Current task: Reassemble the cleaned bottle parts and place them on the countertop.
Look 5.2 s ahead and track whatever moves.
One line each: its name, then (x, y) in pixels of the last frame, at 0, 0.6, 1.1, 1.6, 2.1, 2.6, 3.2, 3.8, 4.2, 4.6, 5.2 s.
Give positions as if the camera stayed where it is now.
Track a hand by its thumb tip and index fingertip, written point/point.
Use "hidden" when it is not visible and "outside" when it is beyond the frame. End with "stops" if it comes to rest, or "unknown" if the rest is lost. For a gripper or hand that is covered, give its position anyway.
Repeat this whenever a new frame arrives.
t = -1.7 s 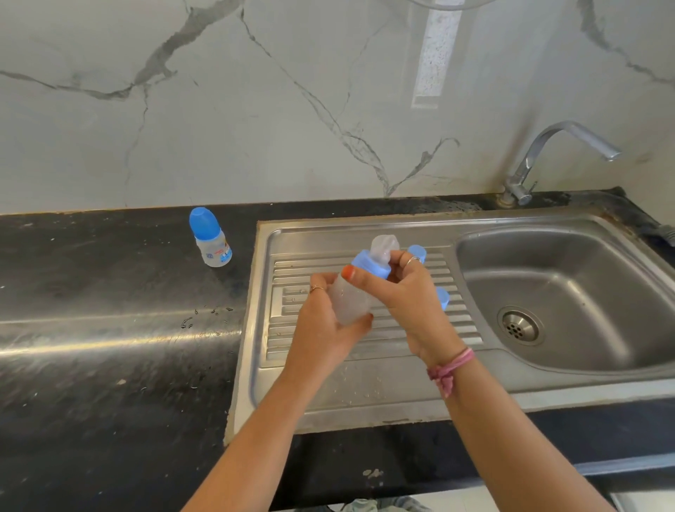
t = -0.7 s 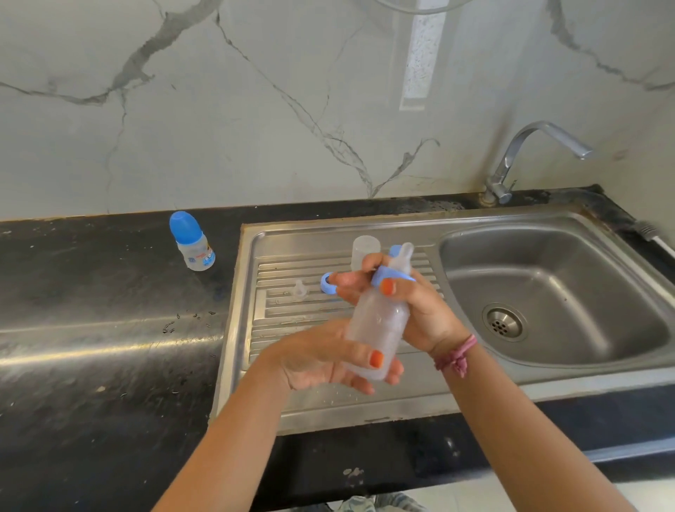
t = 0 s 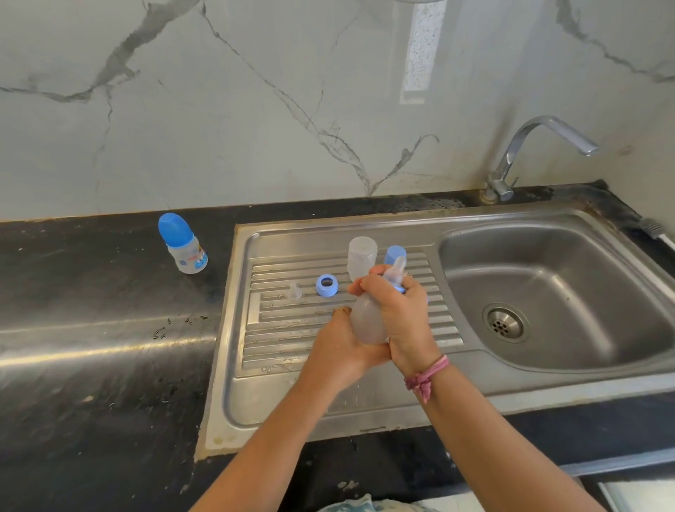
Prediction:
clear baby bottle: (370, 317) (320, 308) (321, 301) (334, 300) (333, 307) (335, 299) (359, 297) (332, 309) (251, 325) (182, 320) (171, 302)
blue collar with clear teat: (392, 281) (335, 288) (342, 282) (353, 284) hidden hidden hidden hidden hidden hidden hidden
light blue bottle cap: (411, 305) (411, 305) (401, 266) (376, 259) (372, 274) (381, 263) (412, 259) (376, 270) (270, 278) (171, 274) (153, 271)
left hand: (399, 346)/(370, 328) (337, 338)/(312, 306) (330, 329)/(313, 296) (336, 329)/(323, 296) (336, 334)/(320, 293) (342, 329)/(328, 291) (371, 325)/(349, 291) (348, 331)/(322, 299) (275, 341)/(248, 316) (211, 332)/(178, 307) (183, 308)/(165, 291)
right hand: (356, 283)/(364, 285) (401, 285)/(405, 264) (389, 270)/(405, 252) (372, 268)/(370, 244) (364, 275)/(364, 261) (365, 280)/(358, 259) (376, 271)/(375, 265) (345, 283)/(343, 274) (235, 291)/(255, 292) (158, 334)/(176, 300) (150, 307)/(176, 278)

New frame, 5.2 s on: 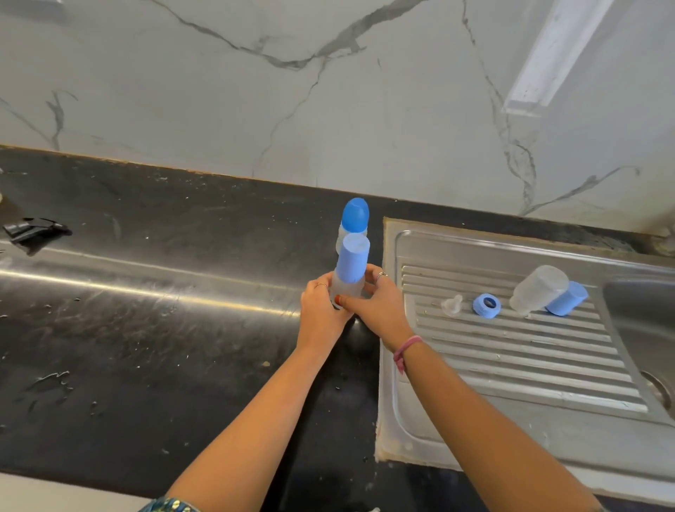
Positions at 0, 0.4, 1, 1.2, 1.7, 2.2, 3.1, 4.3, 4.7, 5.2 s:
blue screw collar ring: (486, 305) (486, 305) (486, 305) (486, 305) (486, 305) (479, 306) (506, 319) (518, 307) (522, 303) (526, 300)
clear silicone teat: (452, 305) (452, 305) (452, 305) (452, 305) (452, 305) (447, 305) (496, 319) (542, 309) (550, 302) (564, 301)
left hand: (357, 297)/(338, 275) (354, 297)/(334, 274) (411, 332)/(387, 315) (445, 336)/(432, 309) (476, 327)/(452, 302) (458, 305)/(443, 295) (520, 325)/(501, 301) (539, 306)/(521, 299) (532, 295)/(537, 295) (535, 291)/(545, 289)
right hand: (334, 290)/(354, 265) (334, 292)/(354, 267) (402, 319)/(422, 292) (478, 316)/(496, 294) (531, 330)/(525, 310) (499, 319)/(486, 312) (526, 324)/(515, 311) (554, 320)/(535, 295) (561, 303)/(554, 299) (587, 303)/(574, 290)

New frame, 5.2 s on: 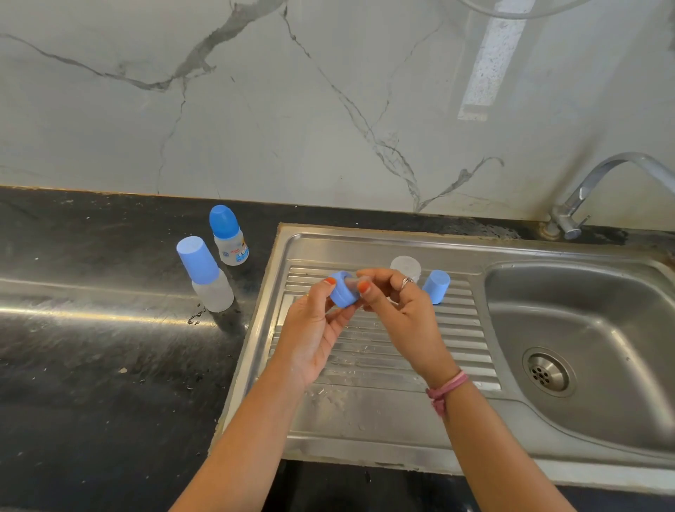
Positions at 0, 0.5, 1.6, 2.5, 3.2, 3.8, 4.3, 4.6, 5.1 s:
blue screw collar ring: (343, 288) (355, 285) (373, 290) (362, 271) (385, 269) (374, 266) (370, 263) (377, 251) (380, 253)
clear silicone teat: (355, 285) (369, 280) (386, 269) (382, 261) (394, 256) (385, 256) (390, 244) (404, 236) (391, 237)
left hand: (334, 278)/(349, 276) (360, 268)/(373, 271) (374, 267)/(387, 269) (371, 269)/(373, 268) (384, 260)/(397, 268) (369, 253)/(382, 260) (385, 253)/(400, 250) (390, 243)/(406, 246) (391, 236)/(404, 238)
right hand: (362, 284)/(356, 274) (365, 283)/(358, 265) (387, 266)/(379, 263) (373, 264)/(372, 260) (406, 239)/(378, 247) (387, 242)/(371, 243) (379, 247)/(377, 245) (398, 231)/(384, 229) (404, 221)/(383, 229)

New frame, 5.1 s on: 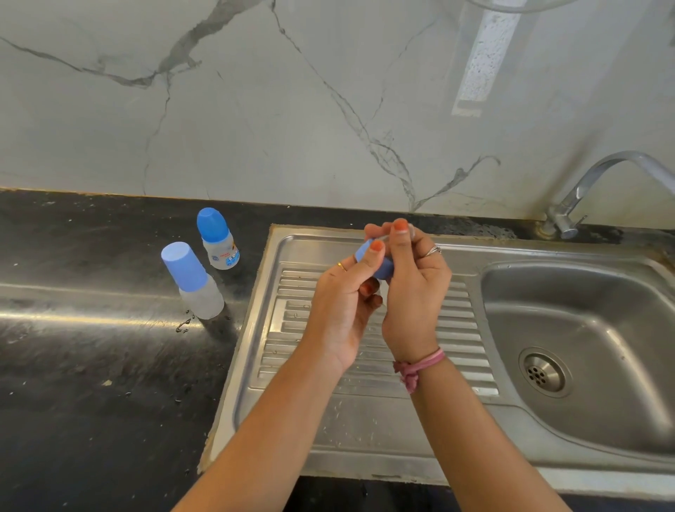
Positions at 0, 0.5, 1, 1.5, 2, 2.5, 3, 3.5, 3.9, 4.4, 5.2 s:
clear baby bottle: (398, 298) (398, 298) (398, 298) (398, 298) (398, 298) (404, 277) (404, 247) (402, 260) (397, 281) (386, 292) (377, 295)
blue screw collar ring: (374, 260) (364, 246) (371, 260) (366, 270) (408, 274) (482, 270) (479, 261) (451, 260) (438, 255) (409, 261) (407, 259)
clear silicone teat: (386, 244) (397, 235) (381, 244) (377, 247) (426, 258) (494, 260) (504, 261) (477, 257) (464, 239) (430, 238) (422, 242)
left hand: (387, 245)/(400, 245) (379, 240)/(392, 247) (384, 245)/(400, 262) (361, 241)/(381, 253) (400, 254)/(411, 270) (421, 294)/(392, 242) (396, 232)/(377, 228) (400, 248)/(376, 229) (418, 318)/(388, 271) (411, 322)/(382, 270) (406, 317)/(375, 268)
right hand: (400, 227)/(378, 235) (379, 239)/(372, 236) (396, 224)/(365, 234) (382, 248)/(366, 226) (407, 266)/(401, 246) (473, 264)/(480, 252) (487, 266)/(485, 253) (461, 267)/(444, 248) (441, 248)/(427, 255) (406, 253)/(402, 260) (364, 258)/(374, 258)

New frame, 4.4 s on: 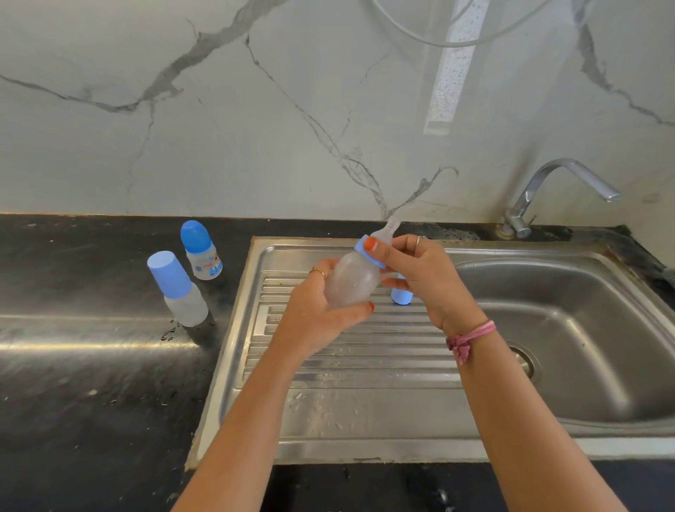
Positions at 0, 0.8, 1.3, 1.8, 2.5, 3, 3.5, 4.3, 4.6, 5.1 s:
clear baby bottle: (352, 279) (347, 282) (347, 278) (358, 284) (361, 305) (361, 293) (363, 308) (356, 290) (350, 286) (339, 272)
blue screw collar ring: (371, 251) (369, 250) (366, 249) (374, 254) (364, 259) (372, 262) (377, 268) (371, 271) (373, 268) (364, 253)
clear silicone teat: (387, 230) (381, 235) (378, 229) (386, 236) (365, 238) (378, 245) (383, 250) (381, 257) (386, 257) (375, 244)
light blue bottle cap: (402, 295) (402, 295) (402, 295) (402, 295) (402, 295) (402, 295) (402, 295) (402, 295) (402, 284) (402, 226)
left hand: (377, 306)/(350, 263) (373, 303)/(343, 261) (377, 298)/(346, 262) (386, 310)/(358, 269) (385, 318)/(392, 300) (390, 316)/(379, 278) (384, 326)/(387, 314) (373, 315)/(347, 288) (368, 307)/(345, 269) (351, 287)/(330, 247)
right hand: (366, 242)/(367, 253) (331, 249)/(343, 254) (342, 259)/(331, 247) (350, 262)/(346, 243) (338, 278)/(327, 274) (341, 269)/(339, 264) (349, 277)/(350, 272) (410, 278)/(422, 255) (401, 291)/(397, 267) (402, 219)/(400, 206)

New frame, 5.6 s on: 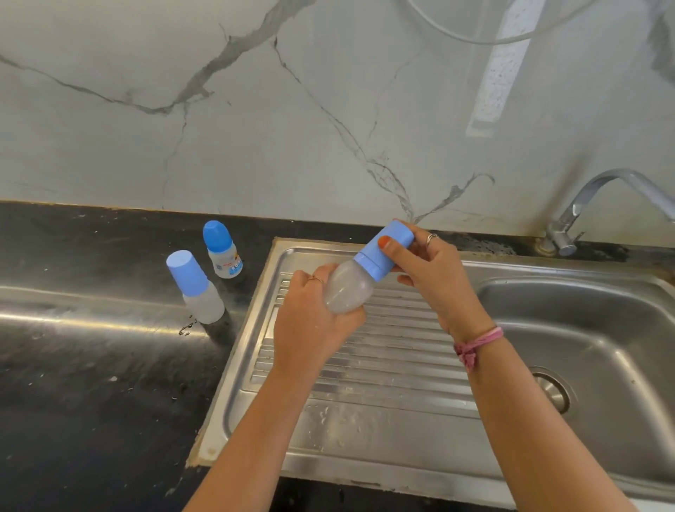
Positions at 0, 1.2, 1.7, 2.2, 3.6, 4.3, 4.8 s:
clear baby bottle: (348, 287) (335, 287) (337, 289) (354, 329) (276, 338) (146, 380) (165, 375)
blue screw collar ring: (370, 265) (358, 266) (357, 269) (364, 282) hidden hidden hidden
light blue bottle cap: (388, 245) (377, 248) (377, 253) (368, 249) (268, 284) (142, 335) (161, 335)
left hand: (363, 305)/(335, 259) (357, 306)/(332, 264) (356, 308)/(331, 264) (363, 341)/(397, 340) (300, 330)/(279, 315) (161, 382)/(140, 353) (179, 378)/(160, 349)
right hand: (385, 239)/(387, 222) (363, 249)/(370, 231) (354, 246)/(359, 246) (348, 261)/(340, 243) (272, 359)/(285, 312) (138, 386)/(161, 353) (154, 380)/(179, 349)

